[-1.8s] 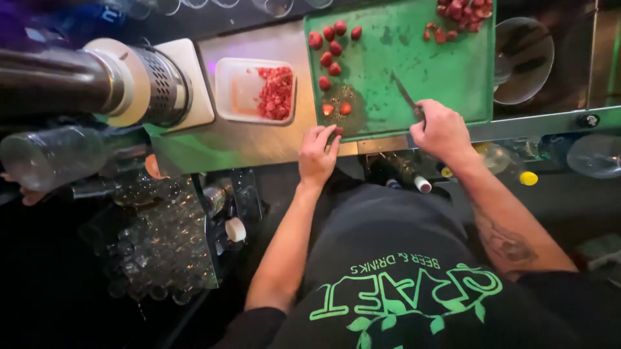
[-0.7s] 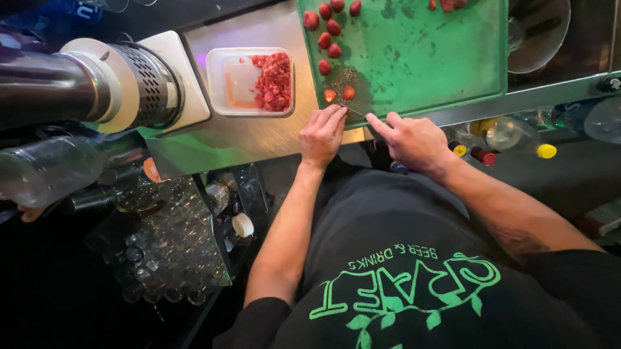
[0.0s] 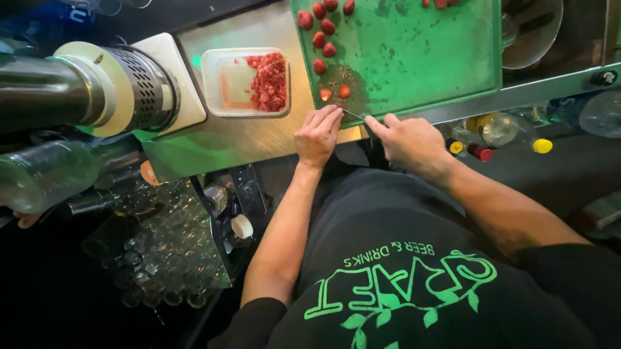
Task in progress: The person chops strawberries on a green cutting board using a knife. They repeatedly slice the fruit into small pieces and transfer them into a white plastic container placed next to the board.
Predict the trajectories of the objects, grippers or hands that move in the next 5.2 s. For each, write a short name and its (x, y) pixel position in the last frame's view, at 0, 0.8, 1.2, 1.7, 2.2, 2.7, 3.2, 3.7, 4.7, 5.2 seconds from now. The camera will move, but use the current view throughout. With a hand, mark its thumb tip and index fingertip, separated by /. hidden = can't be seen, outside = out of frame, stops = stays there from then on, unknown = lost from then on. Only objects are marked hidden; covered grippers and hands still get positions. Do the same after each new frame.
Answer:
small knife with black handle: (362, 118) (358, 119) (362, 121) (372, 127) (359, 125) (356, 126) (353, 121) (352, 123) stops
right hand: (387, 138)/(368, 119) (383, 139)/(364, 120) (387, 141)/(368, 122) (403, 149)/(383, 127) (380, 150)/(365, 128) (375, 149)/(358, 129) (370, 144)/(355, 124) (373, 148)/(356, 128) stops

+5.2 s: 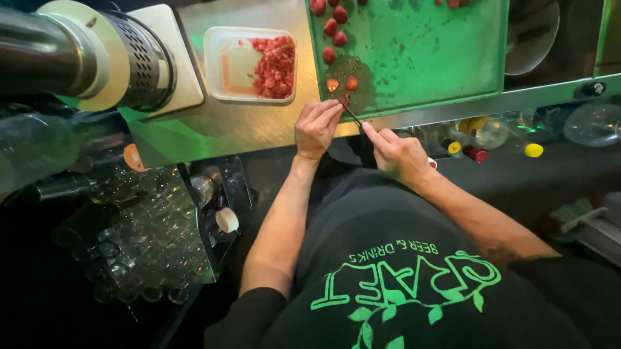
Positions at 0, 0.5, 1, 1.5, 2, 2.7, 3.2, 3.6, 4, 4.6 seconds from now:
small knife with black handle: (356, 119) (363, 115) (365, 111) (368, 104) (349, 103) (389, 119) (402, 104) (378, 104) (372, 101) (376, 103)
strawberry piece: (344, 100) (343, 102) (345, 100) (348, 96) (325, 95) hidden hidden hidden hidden hidden
strawberry piece: (351, 83) (351, 83) (351, 83) (351, 83) (351, 83) (351, 83) (354, 86) (350, 101) stops
left hand: (342, 107)/(342, 106) (337, 106)/(337, 96) (328, 110)/(335, 82) (335, 115)/(345, 84) (280, 129)/(267, 105) (326, 123)/(322, 107) (354, 104)/(361, 83) (352, 110)/(357, 104) stops
right hand: (379, 144)/(363, 125) (382, 137)/(368, 120) (385, 122)/(371, 112) (386, 114)/(373, 106) (375, 107)/(359, 99) (407, 131)/(403, 124) (419, 118)/(414, 109) (407, 113)/(386, 101) (404, 117)/(379, 98) (411, 121)/(387, 102)

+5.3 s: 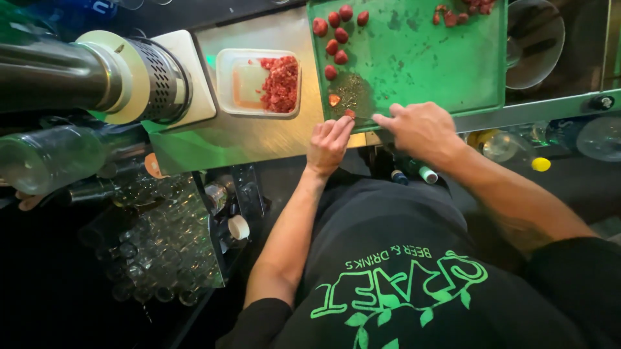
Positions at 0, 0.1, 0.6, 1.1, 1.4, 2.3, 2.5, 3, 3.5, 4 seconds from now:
small knife with black handle: (371, 119) (374, 119) (363, 122) (367, 124) (389, 122) (360, 120) stops
left hand: (349, 127)/(353, 120) (349, 128)/(354, 122) (346, 130)/(353, 124) (346, 132)/(352, 126) (343, 124)/(344, 109) (351, 114)/(343, 91) (351, 114)/(351, 104) (350, 115)/(349, 107) (347, 114)/(347, 109) (346, 114)/(346, 111)
right hand: (399, 131)/(378, 120) (404, 132)/(383, 121) (391, 135)/(370, 125) (393, 135)/(375, 128) (418, 137)/(398, 122) (377, 149)/(367, 127) (374, 148)/(363, 126) (366, 145)/(359, 124) (363, 148)/(356, 127) (361, 145)/(355, 124)

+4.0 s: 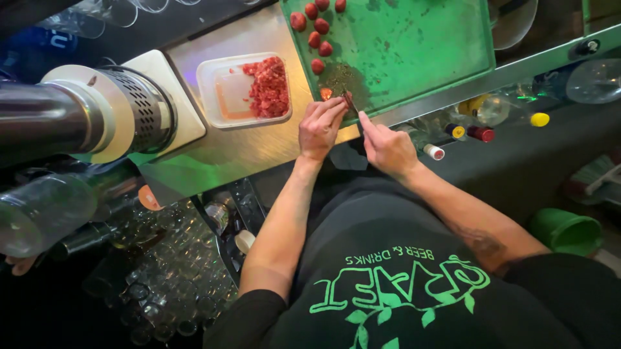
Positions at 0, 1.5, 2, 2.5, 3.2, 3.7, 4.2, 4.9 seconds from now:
small knife with black handle: (357, 111) (375, 116) (373, 95) (318, 103) (372, 116) (367, 86) (342, 107) (397, 100)
strawberry piece: (348, 99) (345, 97) (346, 93) (291, 104) hidden hidden hidden hidden
strawberry piece with pale center: (326, 93) (326, 93) (326, 93) (326, 93) (326, 93) (326, 93) (326, 93) (338, 100)
left hand: (346, 106)/(346, 103) (328, 107)/(333, 95) (327, 120)/(329, 85) (262, 144)/(248, 121) (303, 143)/(295, 123) (294, 150)/(283, 132) (302, 149)/(298, 133) (348, 104)/(339, 77)
right hand: (367, 134)/(358, 114) (392, 125)/(388, 116) (394, 100)/(381, 94) (348, 104)/(332, 101) (393, 120)/(387, 114) (389, 93)/(381, 85) (361, 106)/(355, 105) (414, 109)/(409, 101)

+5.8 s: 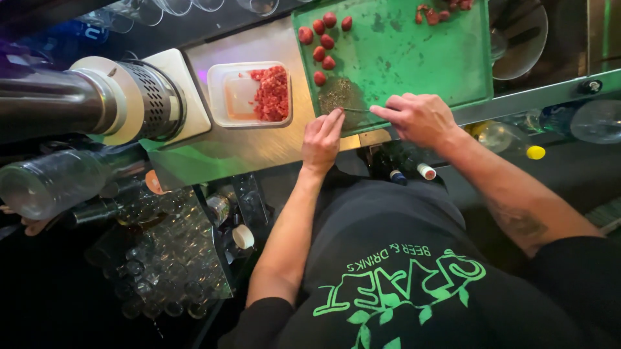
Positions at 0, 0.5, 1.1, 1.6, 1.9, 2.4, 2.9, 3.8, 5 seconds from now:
small knife with black handle: (367, 111) (369, 111) (364, 111) (362, 113) (370, 114) (369, 116) (369, 117) (373, 121) (351, 114)
left hand: (339, 121)/(344, 114) (338, 121)/(342, 113) (338, 122)/(341, 115) (338, 125)/(341, 117) (336, 124)/(340, 117) (337, 128)/(342, 120) (337, 128)/(342, 121) (342, 112)/(332, 93) (339, 111)/(318, 89)
right hand: (393, 120)/(377, 111) (403, 123)/(382, 113) (391, 123)/(376, 114) (385, 121)/(371, 115) (394, 125)/(382, 118) (395, 125)/(383, 118) (392, 126)/(381, 119) (388, 143)/(380, 124) (368, 138)/(354, 118)

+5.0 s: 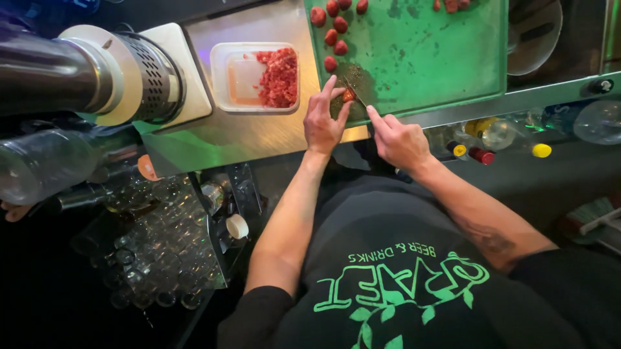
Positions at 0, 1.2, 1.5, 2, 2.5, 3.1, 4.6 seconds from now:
small knife with black handle: (363, 104) (357, 109) (354, 107) (353, 109) (356, 115) (373, 120) (374, 118)
left hand: (351, 100)/(332, 76) (345, 103)/(328, 80) (345, 103)/(328, 80) (343, 103)/(327, 80) (341, 104)/(326, 81) (327, 110)/(325, 84) (302, 153)/(302, 139)
right hand: (379, 130)/(366, 108) (374, 134)/(360, 116) (370, 130)/(356, 111) (371, 133)/(356, 115) (374, 138)/(359, 122) (400, 128)/(387, 123) (394, 126)/(391, 118)

